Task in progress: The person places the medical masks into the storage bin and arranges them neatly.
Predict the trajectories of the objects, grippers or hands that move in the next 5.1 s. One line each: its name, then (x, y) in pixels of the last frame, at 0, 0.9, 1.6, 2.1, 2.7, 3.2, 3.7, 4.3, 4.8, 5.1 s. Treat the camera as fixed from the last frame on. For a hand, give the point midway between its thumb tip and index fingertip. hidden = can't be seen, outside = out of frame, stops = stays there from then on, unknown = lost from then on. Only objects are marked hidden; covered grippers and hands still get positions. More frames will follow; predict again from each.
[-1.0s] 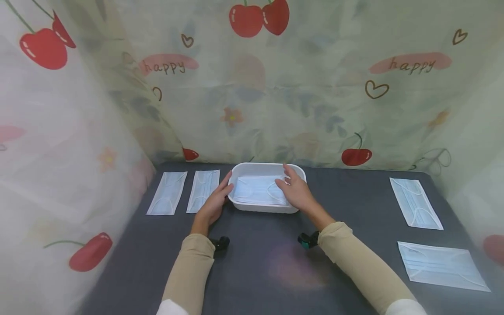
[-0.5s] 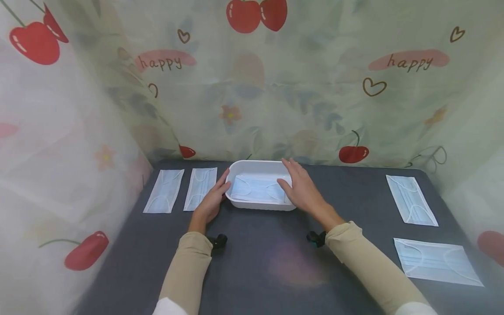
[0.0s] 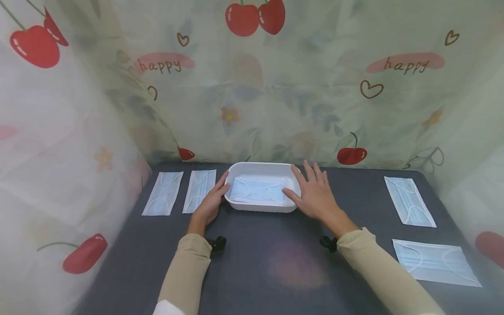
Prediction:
right hand: (287, 177) (318, 181) (339, 182) (356, 184) (381, 191) (404, 197) (410, 203) (412, 207) (413, 208) (419, 207)

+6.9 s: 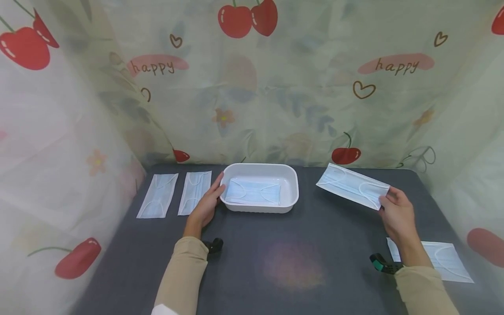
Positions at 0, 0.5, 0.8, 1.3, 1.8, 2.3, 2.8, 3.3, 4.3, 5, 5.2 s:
light blue medical mask: (354, 186) (340, 178) (334, 177) (321, 178) (304, 179) (289, 183) (274, 183) (264, 181) (250, 181) stops
right hand: (378, 188) (366, 177) (361, 176) (350, 175) (332, 174) (315, 175) (300, 174) (290, 171) (271, 172) stops

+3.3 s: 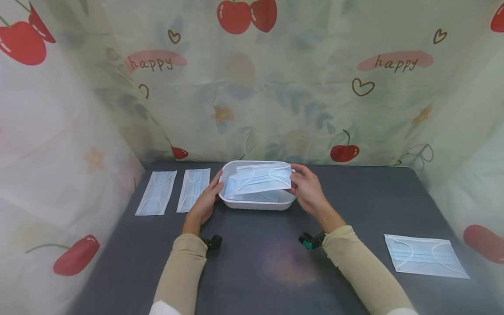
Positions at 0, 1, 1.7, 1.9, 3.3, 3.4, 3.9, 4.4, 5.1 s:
light blue medical mask: (263, 179) (249, 179) (249, 181) (251, 182) (252, 188) stops
right hand: (289, 169) (270, 169) (270, 169) (270, 168) (281, 172) (282, 173) (291, 177) (307, 181) (335, 185)

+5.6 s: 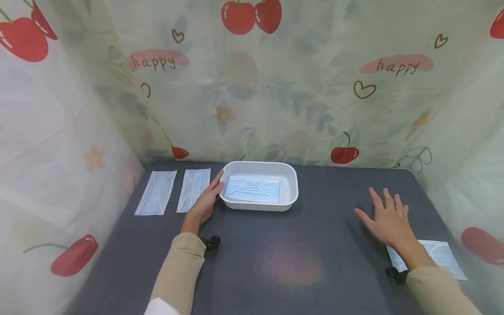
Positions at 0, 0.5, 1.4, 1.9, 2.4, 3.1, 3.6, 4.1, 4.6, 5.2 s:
light blue medical mask: (427, 258) (427, 258) (427, 258) (427, 258) (419, 256) (418, 256) (418, 256) (406, 247) (395, 243) (380, 233)
right hand: (359, 197) (376, 208) (401, 224) (411, 231) (418, 234) (428, 243) (433, 245) (431, 235) (428, 232) (410, 221)

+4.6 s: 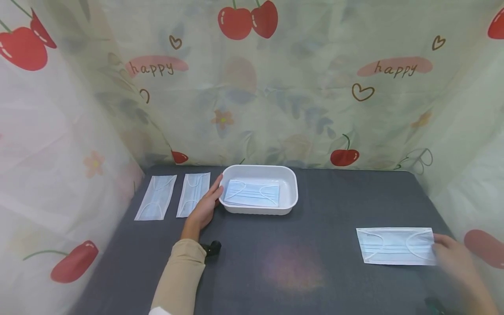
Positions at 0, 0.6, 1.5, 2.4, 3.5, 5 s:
light blue medical mask: (396, 246) (381, 236) (351, 213) (327, 193) (293, 182) (257, 184)
right hand: (430, 234) (411, 223) (375, 205) (353, 188) (319, 177) (281, 177)

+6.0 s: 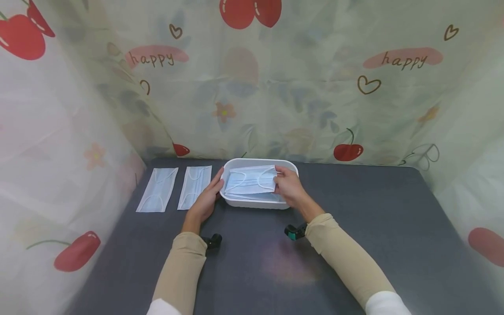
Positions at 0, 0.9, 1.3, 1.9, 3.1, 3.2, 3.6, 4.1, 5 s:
right hand: (273, 172) (289, 167) (301, 168) (294, 183) stops

